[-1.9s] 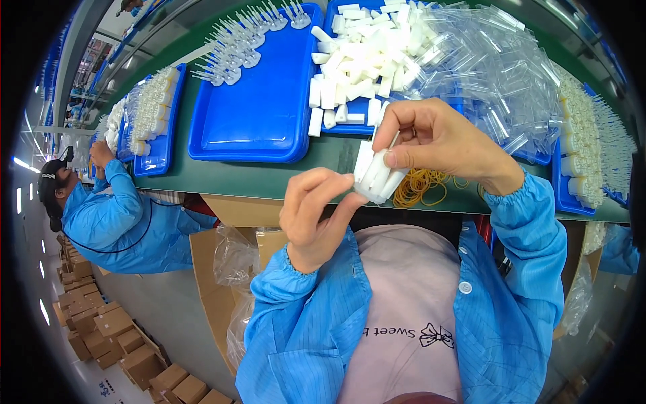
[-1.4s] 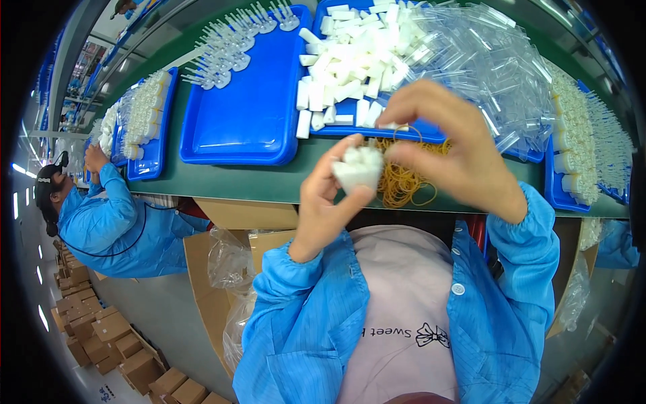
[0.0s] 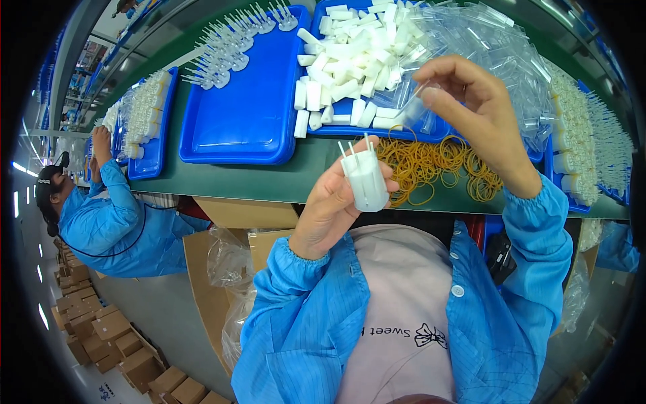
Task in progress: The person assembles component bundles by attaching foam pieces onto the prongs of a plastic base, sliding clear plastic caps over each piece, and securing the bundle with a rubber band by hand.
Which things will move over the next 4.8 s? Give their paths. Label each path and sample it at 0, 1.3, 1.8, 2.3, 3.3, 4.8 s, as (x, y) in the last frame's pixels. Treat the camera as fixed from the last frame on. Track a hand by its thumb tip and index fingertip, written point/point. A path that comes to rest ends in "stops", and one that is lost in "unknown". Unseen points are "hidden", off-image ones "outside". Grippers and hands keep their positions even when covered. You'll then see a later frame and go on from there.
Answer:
pronged plastic base with white foam pieces: (364, 180) (381, 183) (398, 192) (401, 199) stops
clear plastic cap: (415, 106) (394, 157) (428, 138) (433, 154) (423, 179) (407, 189)
left hand: (350, 181)/(371, 143) (370, 186)/(398, 159) (378, 180)/(413, 160) (373, 191)/(416, 164) (380, 194)/(412, 161) (375, 178)/(407, 169)
right hand: (425, 99)/(418, 81) (421, 193)/(408, 169) (450, 142)/(440, 107) (453, 139)/(451, 132) (436, 161)/(438, 155) (414, 181)/(415, 169)

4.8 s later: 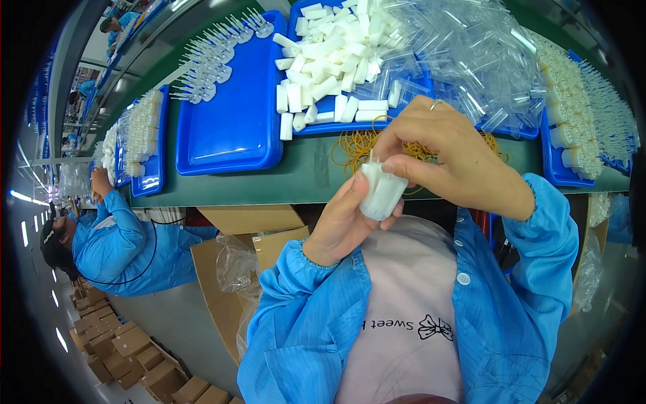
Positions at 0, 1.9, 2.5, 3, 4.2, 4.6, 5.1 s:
pronged plastic base with white foam pieces: (382, 191) (373, 164) (368, 142) (364, 117) (381, 134) stops
clear plastic cap: (389, 180) (368, 145) (379, 122) (388, 106) (415, 113) (413, 110) (408, 115)
left hand: (357, 172)/(393, 160) (372, 181)/(385, 146) (383, 174)/(341, 145) (360, 141)/(349, 125) (365, 149)/(360, 136) (368, 153)/(374, 126) (365, 155)/(375, 127)
right hand: (395, 171)/(395, 159) (386, 175)/(364, 94) (375, 125)/(384, 116) (396, 93)/(402, 101) (430, 89)/(431, 91) (427, 92)/(433, 92) (420, 95)/(422, 98)

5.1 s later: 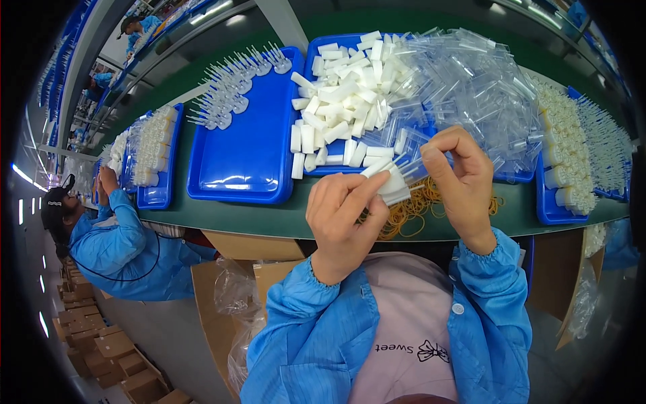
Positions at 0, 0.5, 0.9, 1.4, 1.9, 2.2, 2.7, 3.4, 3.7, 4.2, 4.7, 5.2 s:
pronged plastic base with white foam pieces: (387, 183) (383, 185) (415, 219) (430, 234) (431, 231) (439, 234) (443, 220) (450, 193) (450, 206) (365, 191) (415, 218) (421, 240)
clear plastic cap: (412, 167) (409, 167) (431, 195) (440, 199) (441, 202) (452, 212) (452, 211) (460, 195) (462, 207) (375, 196) hidden hidden
clear plastic cap: hidden hidden hidden hidden hidden hidden hidden hidden hidden (484, 163) (496, 211) (467, 233)
left hand: (370, 200)/(381, 176) (370, 203)/(371, 166) (389, 202)/(412, 191) (414, 231)/(431, 210) (412, 225)/(417, 198) (425, 229)/(424, 217) (441, 208)/(435, 199) (444, 197)/(434, 168) (440, 220)/(445, 175) (369, 198)/(357, 166) (414, 236)/(406, 198) (422, 261)/(418, 219)
right hand: (424, 149)/(425, 150) (416, 149)/(416, 152) (436, 168)/(430, 158) (438, 261)/(443, 170) (442, 252)/(444, 177) (451, 251)/(449, 185) (456, 237)/(449, 191) (462, 212)/(464, 171) (450, 228)/(467, 186) (492, 180)/(484, 165) (486, 222)/(502, 189) (469, 248)/(485, 208)

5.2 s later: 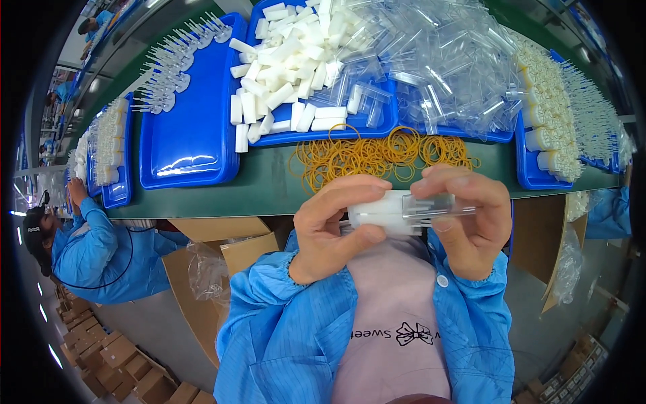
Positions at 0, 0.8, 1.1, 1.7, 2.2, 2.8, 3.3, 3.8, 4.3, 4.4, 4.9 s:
pronged plastic base with white foam pieces: (382, 214) (381, 216) (378, 215) (377, 207) (375, 204) (370, 217) (384, 220) (373, 216) (385, 196) (391, 202) (407, 211)
clear plastic cap: (436, 208) (429, 208) (432, 209) (424, 206) (415, 202) (407, 211) (422, 223) (427, 226) (423, 209) (421, 209) (421, 191)
left hand: (384, 239)/(377, 189) (381, 226)/(379, 196) (373, 210)/(381, 194) (385, 221)/(381, 194) (378, 216)/(377, 199) (374, 224)/(369, 209) (386, 236)/(384, 221) (380, 231)/(386, 231) (381, 221)/(378, 168) (378, 203)/(386, 167) (392, 210)/(414, 187)
right hand: (439, 226)/(458, 179) (440, 223)/(443, 189) (436, 220)/(437, 191) (427, 199)/(440, 205) (420, 185)/(437, 202) (409, 193)/(426, 210) (424, 208)/(442, 220) (415, 253)/(433, 218) (423, 213)/(441, 208) (422, 209)/(441, 203) (394, 241)/(432, 157)

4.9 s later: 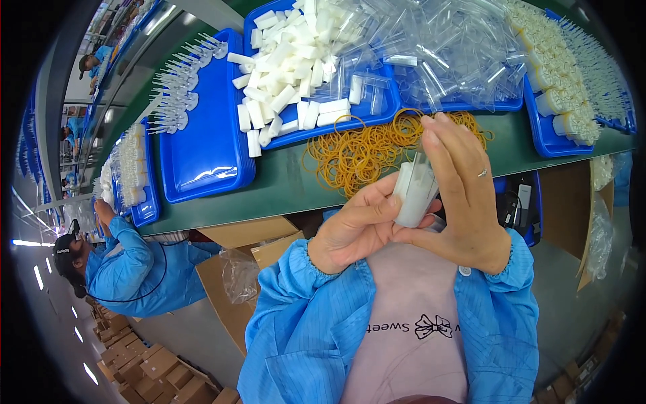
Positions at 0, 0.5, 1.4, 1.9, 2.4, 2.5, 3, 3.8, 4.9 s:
pronged plastic base with white foam pieces: (415, 193) (408, 190) (402, 177) (400, 177) (400, 174) (400, 176) (404, 185) (407, 184) (378, 168)
clear plastic cap: (424, 170) (406, 184) (402, 176) (400, 176) (400, 173) (400, 174) (406, 183) (408, 182) hidden
left hand: (398, 193)/(423, 168) (387, 169)/(421, 165) (380, 162)/(411, 157) (377, 163)/(407, 158) (372, 161)/(407, 158) (373, 162)/(408, 159) (384, 170)/(413, 167) unknown
right hand: (407, 225)/(424, 133) (409, 218)/(397, 144) (409, 204)/(394, 156) (405, 201)/(391, 152) (405, 211)/(397, 138) (405, 209)/(394, 142) (411, 191)/(394, 152) (411, 207)/(402, 149) (438, 159)/(443, 100)

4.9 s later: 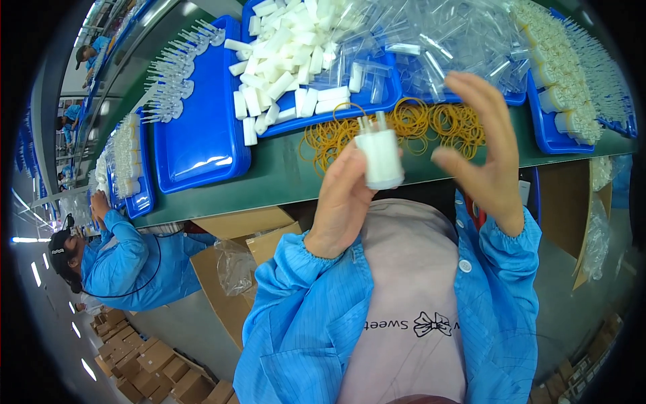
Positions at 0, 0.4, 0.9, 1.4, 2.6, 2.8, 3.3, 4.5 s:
pronged plastic base with white foam pieces: (380, 158) (380, 158) (380, 158) (378, 173) (365, 181) (362, 177) (364, 181) (418, 169)
clear plastic cap: hidden (426, 77) (449, 130) (454, 170) (421, 190) (423, 190) (415, 184) (442, 129)
left hand: (359, 149)/(383, 132) (352, 151)/(382, 139) (383, 181)/(367, 138) (393, 201)/(376, 164) (383, 207)/(367, 177) (378, 198)/(363, 176) (381, 200)/(364, 185) (399, 188)/(428, 154)
right hand: (442, 150)/(449, 90) (434, 98)/(442, 79) (461, 144)/(468, 123) (475, 183)/(478, 156) (439, 190)/(449, 172) (430, 197)/(442, 178) (428, 177)/(435, 169) (411, 194)/(452, 101)

